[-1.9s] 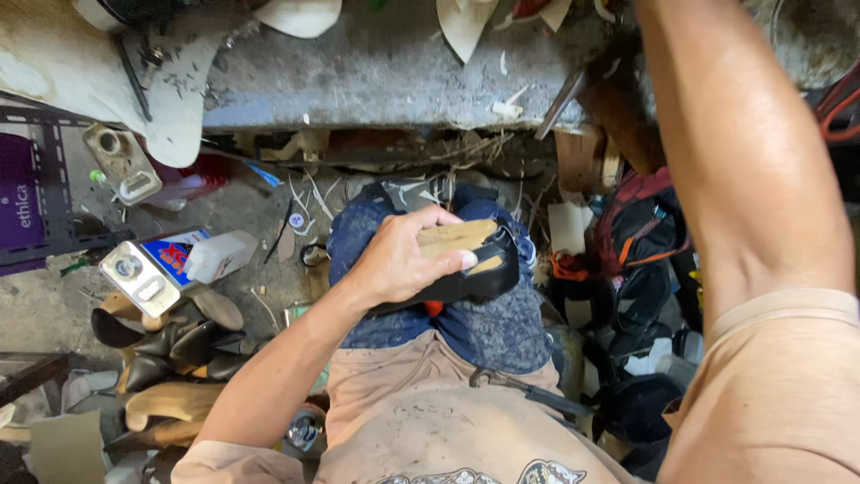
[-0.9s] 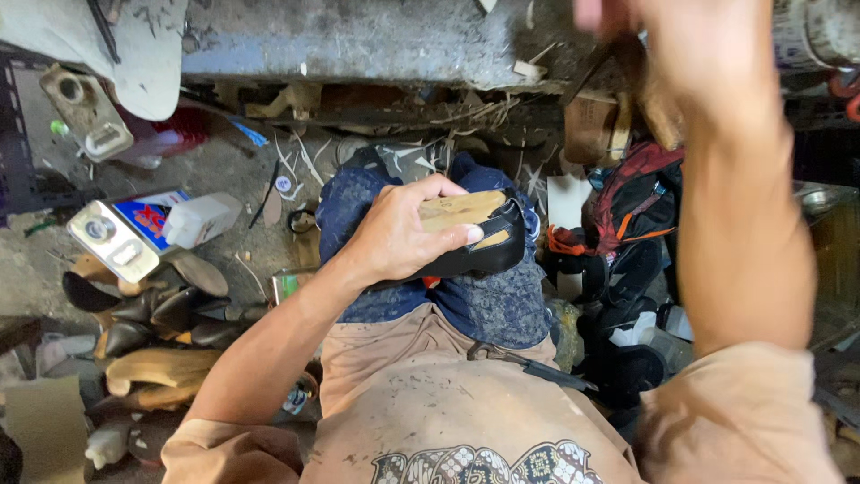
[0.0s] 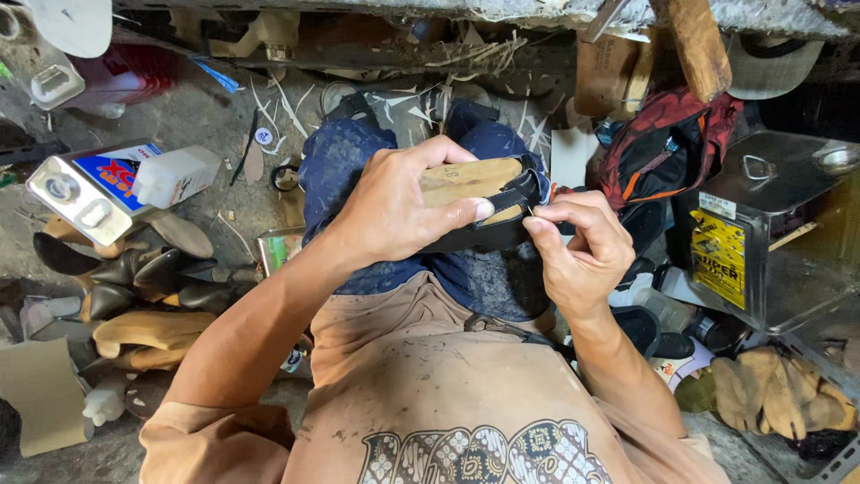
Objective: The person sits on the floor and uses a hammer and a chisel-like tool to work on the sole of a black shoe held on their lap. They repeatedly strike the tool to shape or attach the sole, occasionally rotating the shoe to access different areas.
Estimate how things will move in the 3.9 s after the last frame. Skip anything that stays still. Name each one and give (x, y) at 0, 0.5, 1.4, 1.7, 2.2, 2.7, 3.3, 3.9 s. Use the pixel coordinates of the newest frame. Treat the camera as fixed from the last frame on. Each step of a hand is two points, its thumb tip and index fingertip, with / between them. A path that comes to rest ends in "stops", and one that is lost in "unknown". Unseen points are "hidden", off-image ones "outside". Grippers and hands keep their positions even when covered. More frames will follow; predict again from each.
black shoe on wooden last: (465, 206) (465, 206) (464, 203) (467, 203) (467, 205) (463, 197) (444, 200) (449, 202)
wooden-handled hammer: (695, 40) (695, 40) (695, 40) (695, 40) (695, 40) (695, 40) (647, 151) (614, 228)
left hand: (479, 210)/(482, 166) (479, 209)/(482, 168) (475, 205)/(476, 163) (479, 209)/(479, 166) (479, 209)/(482, 166) (481, 204)/(480, 162) (472, 190)/(462, 166) (479, 190)/(469, 165)
right hand: (528, 210)/(538, 206) (524, 207)/(535, 204) (545, 203)/(552, 200) (526, 207)/(537, 204) (525, 206)/(534, 203) (526, 194)/(534, 191) (660, 7)/outside (577, 234)/(578, 226)

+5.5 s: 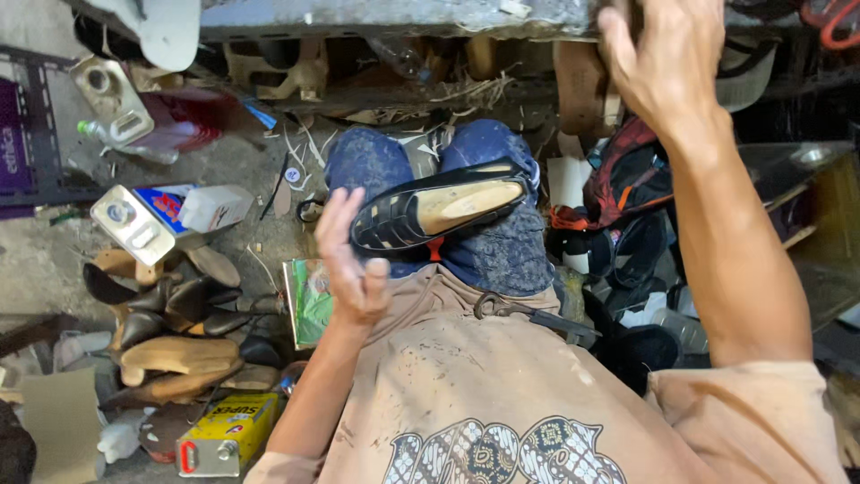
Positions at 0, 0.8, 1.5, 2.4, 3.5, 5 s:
black shoe on wooden last: (438, 208) (432, 198) (426, 204) (431, 198) (447, 211) (427, 231)
wooden-handled hammer: hidden (594, 34) hidden (600, 160) hidden (605, 52)
metal lasting pincers: (532, 316) (532, 316) (532, 316) (532, 316) (532, 316) (511, 310)
left hand: (380, 265)/(353, 205) (485, 217)/(470, 177) (471, 210)/(462, 170) (472, 215)/(463, 180) (455, 247)/(465, 173) (455, 254)/(395, 185)

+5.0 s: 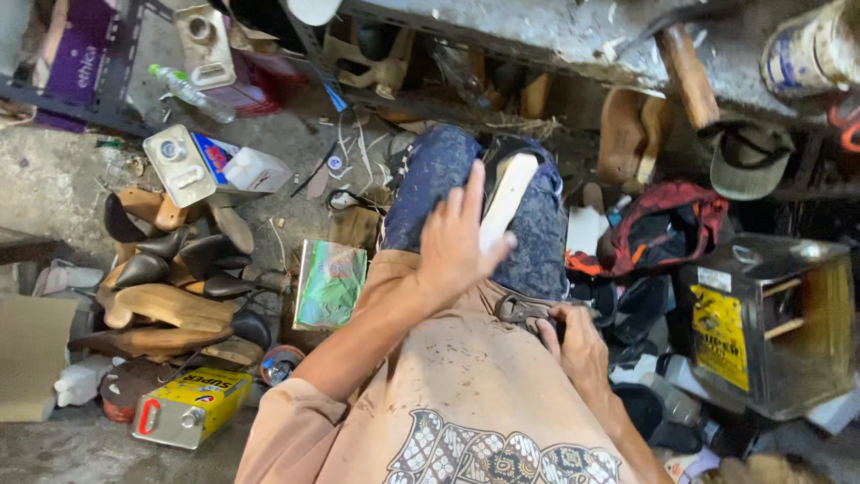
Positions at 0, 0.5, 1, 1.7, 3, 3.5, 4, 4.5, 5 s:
black shoe on wooden last: (497, 208) (503, 213) (513, 221) (518, 208) (498, 247) (525, 197) (509, 168) (506, 169) (500, 170)
metal lasting pincers: (535, 317) (604, 224) (582, 214) (560, 279) (540, 338) (561, 265) (549, 241) (541, 228) (530, 224)
left hand: (511, 239)/(480, 162) (526, 188)/(496, 161) (524, 217)/(496, 136) (520, 239)/(518, 157) (502, 295)/(476, 200) (525, 224)/(528, 153) (524, 196)/(502, 118) (515, 198)/(498, 121) (502, 191)/(494, 118)
right hand: (542, 320)/(556, 311) (555, 252)/(565, 232) (538, 236)/(547, 227) (547, 305)/(541, 283) (540, 327)/(537, 316) (542, 291)/(536, 278) (540, 274)/(526, 257) (533, 264)/(523, 254) (532, 258)/(524, 241)

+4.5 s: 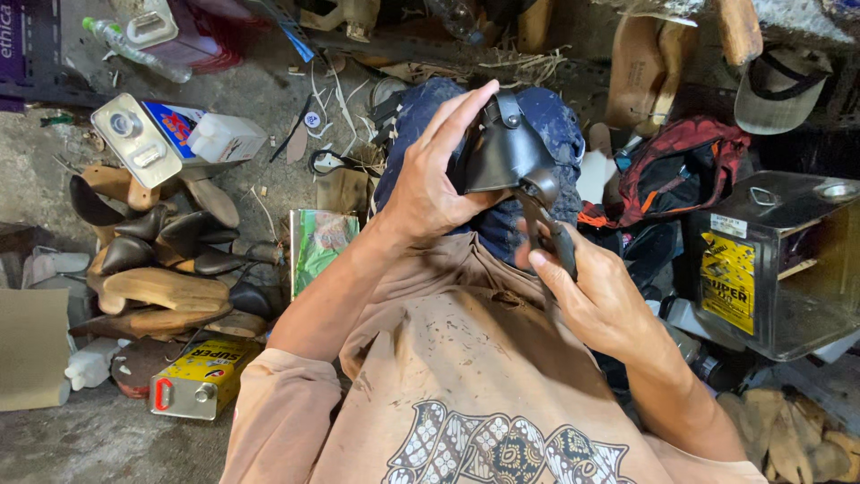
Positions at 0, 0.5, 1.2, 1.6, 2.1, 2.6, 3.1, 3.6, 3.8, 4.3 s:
black shoe on wooden last: (503, 151) (495, 149) (499, 177) (497, 187) (503, 216) (492, 213) (496, 223) (515, 266) (505, 276) (500, 177)
metal lasting pincers: (546, 218) (533, 210) (535, 237) (532, 240) (594, 241) (544, 179) (553, 188) (595, 251) (578, 263) (580, 262)
left hand: (514, 186)/(490, 89) (498, 173)/(485, 83) (496, 213)/(488, 115) (516, 203)/(489, 121) (528, 151)/(519, 101) (508, 177)/(509, 110) (528, 189)/(518, 118) (526, 307)/(510, 212) (507, 322)/(509, 237) (492, 196)/(503, 143)
right hand: (536, 257)/(524, 242) (534, 246)/(526, 225) (531, 257)/(534, 269) (527, 264)/(521, 264) (580, 278)/(579, 255) (555, 212)/(554, 158) (557, 218)/(565, 157) (596, 248)/(580, 231) (573, 252)/(562, 236) (575, 248)/(564, 235)

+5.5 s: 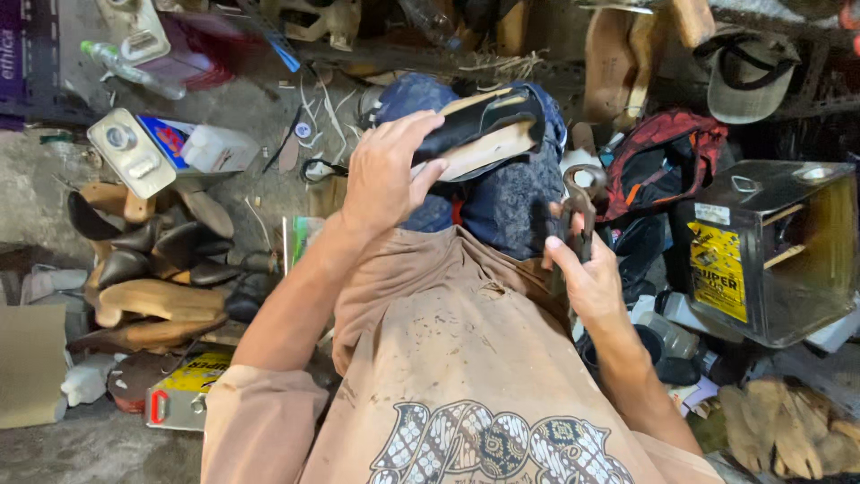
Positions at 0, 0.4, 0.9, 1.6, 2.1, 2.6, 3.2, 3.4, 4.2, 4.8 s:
black shoe on wooden last: (468, 134) (474, 138) (477, 138) (482, 130) (484, 115) (486, 114) (486, 116) (493, 125) (489, 125) (484, 126)
metal lasting pincers: (575, 226) (524, 207) (511, 200) (511, 194) (515, 172) (514, 169) (513, 171) (520, 192) (530, 182) (515, 176)
left hand: (444, 168)/(444, 123) (464, 170)/(459, 122) (465, 174)/(466, 142) (469, 168)/(467, 132) (466, 151)/(466, 109) (471, 149)/(470, 103) (471, 151)/(470, 104) (469, 160)/(475, 114) (489, 131)/(482, 82) (473, 152)/(479, 101)
right hand: (551, 240)/(548, 218) (521, 230)/(519, 212) (517, 223)/(519, 192) (522, 232)/(515, 212) (525, 209)/(525, 193) (519, 198)/(525, 182) (522, 197)/(526, 180) (529, 217)/(532, 203) (524, 211)/(532, 181) (517, 204)/(524, 154)

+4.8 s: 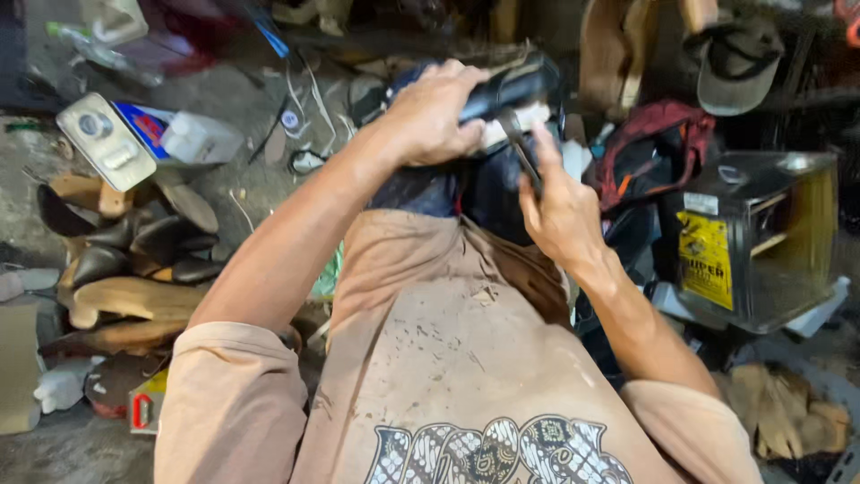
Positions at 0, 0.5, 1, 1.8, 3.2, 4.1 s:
black shoe on wooden last: (490, 101) (512, 105) (514, 106) (502, 102) (479, 123) (493, 129)
metal lasting pincers: (523, 153) (552, 149) (548, 157) (568, 123) (492, 180) (502, 195)
left hand: (478, 129)/(485, 74) (484, 139)/(529, 73) (490, 139)/(531, 80) (516, 96)/(528, 47) (434, 155)/(436, 109) (456, 156)/(455, 115)
right hand: (524, 183)/(532, 130) (560, 182)/(564, 146) (555, 189)/(558, 163) (564, 166)/(584, 120) (509, 203)/(503, 172) (517, 214)/(528, 202)

